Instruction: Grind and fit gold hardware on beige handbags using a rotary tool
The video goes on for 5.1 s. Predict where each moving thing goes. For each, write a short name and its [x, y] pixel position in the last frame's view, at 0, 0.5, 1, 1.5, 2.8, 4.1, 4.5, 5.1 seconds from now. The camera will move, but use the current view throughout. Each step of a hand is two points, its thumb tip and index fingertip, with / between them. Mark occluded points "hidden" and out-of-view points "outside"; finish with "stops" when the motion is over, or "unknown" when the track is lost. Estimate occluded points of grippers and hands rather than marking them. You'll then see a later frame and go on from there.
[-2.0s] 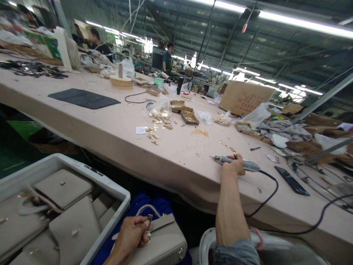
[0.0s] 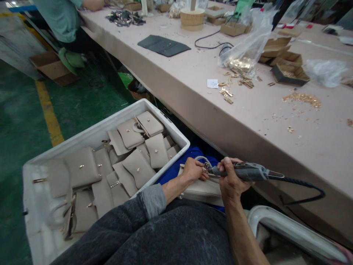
grey corded rotary tool: [240, 172] [242, 173] [243, 174] [244, 172] [249, 174] stops
right hand: [225, 158]/[227, 163] [228, 158]/[229, 164] [229, 159]/[232, 165] [237, 158]/[239, 165] [241, 159]/[243, 166] stops

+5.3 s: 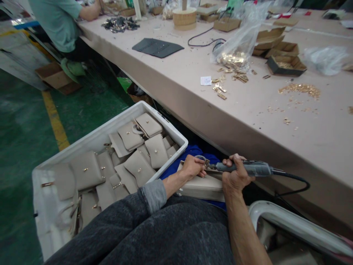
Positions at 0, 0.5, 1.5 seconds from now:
grey corded rotary tool: [243, 169] [258, 170] [241, 182]
beige handbag with gold clasp: [202, 185] [207, 183] [201, 173]
left hand: [206, 168]/[208, 165] [205, 164]/[205, 162] [201, 152]/[203, 153]
right hand: [236, 155]/[238, 160] [253, 159]/[254, 164] [242, 172]/[243, 173]

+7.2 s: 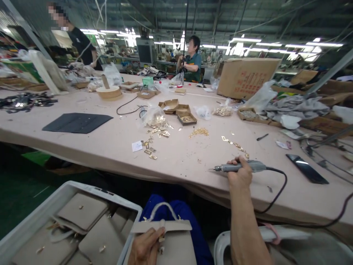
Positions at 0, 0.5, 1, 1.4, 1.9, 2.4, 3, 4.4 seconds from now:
grey corded rotary tool: [241, 167] [239, 168] [239, 168] [240, 169] [240, 169] [215, 193] [186, 213] [179, 205]
beige handbag with gold clasp: [165, 243] [168, 236] [168, 236] [167, 238] [167, 239] [165, 245] [159, 250] [164, 248]
left hand: [159, 240]/[167, 230] [164, 221]/[168, 228] [165, 231]/[166, 227] [164, 233]/[165, 228] [164, 235]/[165, 229] [165, 244]/[167, 229] [163, 247]/[163, 229] [162, 219]/[162, 218]
right hand: [239, 156]/[242, 160] [237, 157]/[240, 161] [237, 158]/[241, 162] [238, 159]/[241, 163] [238, 159]/[241, 163] [207, 185]/[212, 186] [176, 204]/[183, 204] [171, 196]/[174, 197]

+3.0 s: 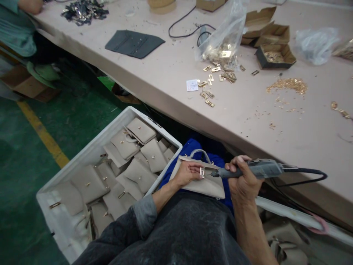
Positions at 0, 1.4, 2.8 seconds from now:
grey corded rotary tool: [249, 171] [242, 160] [226, 159]
left hand: [205, 179]/[204, 167] [203, 161]/[203, 160] [204, 161]/[203, 161]
right hand: [238, 158]/[245, 161] [232, 148]/[235, 151] [207, 153]/[210, 153]

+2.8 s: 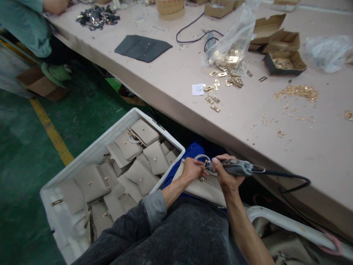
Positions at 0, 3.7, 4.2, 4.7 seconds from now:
grey corded rotary tool: [232, 167] hidden hidden [337, 162]
beige handbag with gold clasp: [201, 185] [86, 177] [77, 195] hidden
left hand: [207, 167]/[206, 166] [8, 190]/[29, 191] [143, 178]/[143, 177] [210, 179]/[208, 178]

